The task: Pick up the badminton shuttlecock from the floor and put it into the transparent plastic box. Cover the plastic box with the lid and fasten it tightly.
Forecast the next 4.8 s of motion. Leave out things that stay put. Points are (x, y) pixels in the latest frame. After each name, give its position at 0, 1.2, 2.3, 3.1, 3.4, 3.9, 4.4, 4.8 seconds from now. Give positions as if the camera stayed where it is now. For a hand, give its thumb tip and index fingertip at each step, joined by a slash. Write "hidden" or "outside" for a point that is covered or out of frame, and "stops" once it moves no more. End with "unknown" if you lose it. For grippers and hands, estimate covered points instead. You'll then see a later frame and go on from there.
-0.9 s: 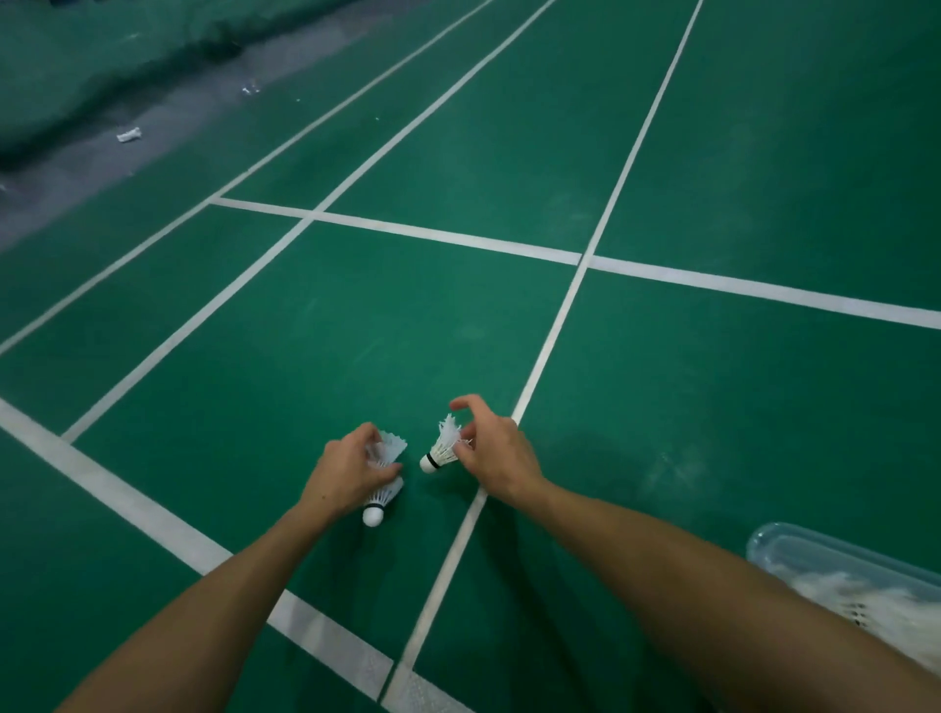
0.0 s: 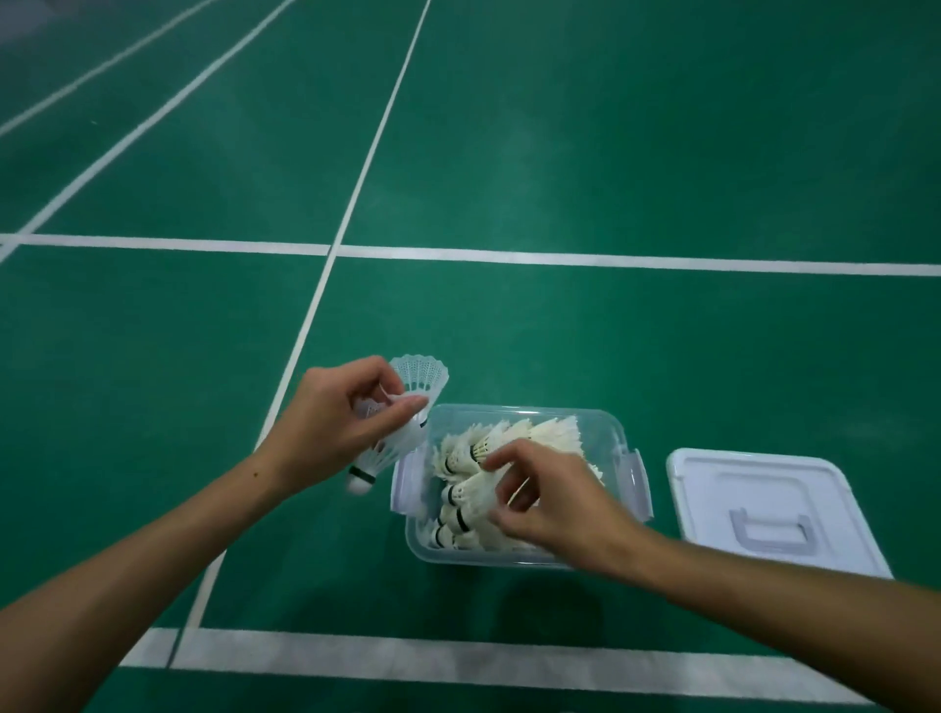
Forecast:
white feather shuttlecock: (479, 503) (473, 523) hidden hidden hidden hidden hidden hidden
white plastic shuttlecock: (419, 385) (450, 455) (493, 521) (517, 516) (517, 516) (517, 516) (517, 516) hidden
white plastic shuttlecock: (376, 457) (397, 504) (398, 560) (430, 488) (502, 443) (565, 521) (555, 525) (562, 529)
left hand: (420, 403)/(398, 406) (483, 473)/(463, 457) (479, 532)/(471, 492) (509, 465)/(496, 396) (531, 392)/(511, 367) (501, 560)/(510, 484) (523, 551)/(516, 498) (544, 555)/(542, 476)
right hand: (495, 512)/(486, 472) (489, 475)/(483, 433) (514, 533)/(506, 497) (495, 506)/(494, 462) (498, 464)/(499, 446) (577, 541)/(582, 526) (555, 542)/(562, 521) (583, 543)/(589, 507)

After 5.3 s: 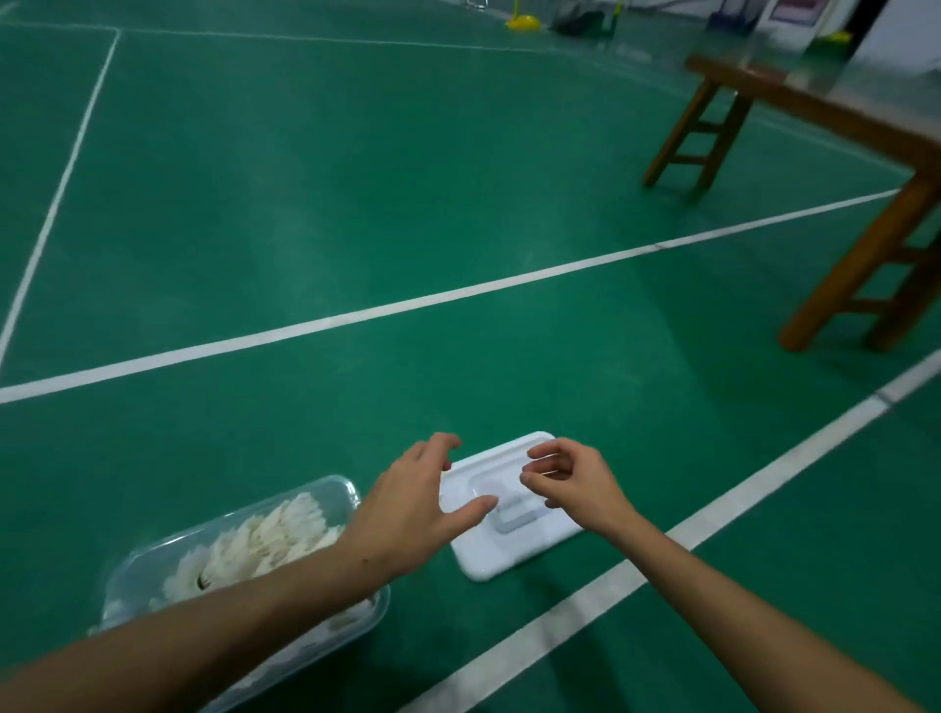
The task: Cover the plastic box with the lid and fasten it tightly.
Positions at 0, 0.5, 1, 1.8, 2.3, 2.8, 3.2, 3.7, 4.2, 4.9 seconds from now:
white box lid with handle: (509, 503) (512, 499) (508, 467) (200, 579) (246, 596) (257, 590) (255, 589) (254, 591) (251, 592) (246, 584)
transparent plastic box: (243, 588) (243, 588) (243, 588) (243, 588) (243, 588) (243, 588) (243, 588) (243, 588) (254, 622) (243, 603)
left hand: (493, 499)/(462, 444) (495, 506)/(439, 477) (497, 471)/(443, 438) (102, 630)/(19, 566) (169, 650)/(96, 598) (182, 645)/(80, 625) (176, 634)/(99, 634) (153, 634)/(108, 623) (124, 630)/(117, 613) (107, 616)/(84, 612)
right hand: (526, 478)/(532, 462) (562, 490)/(572, 463) (561, 468)/(576, 437) (322, 551)/(342, 484) (356, 559)/(362, 520) (354, 554)/(397, 504) (357, 552)/(378, 520) (351, 553)/(371, 521) (351, 547)/(365, 522) (347, 533)/(368, 517)

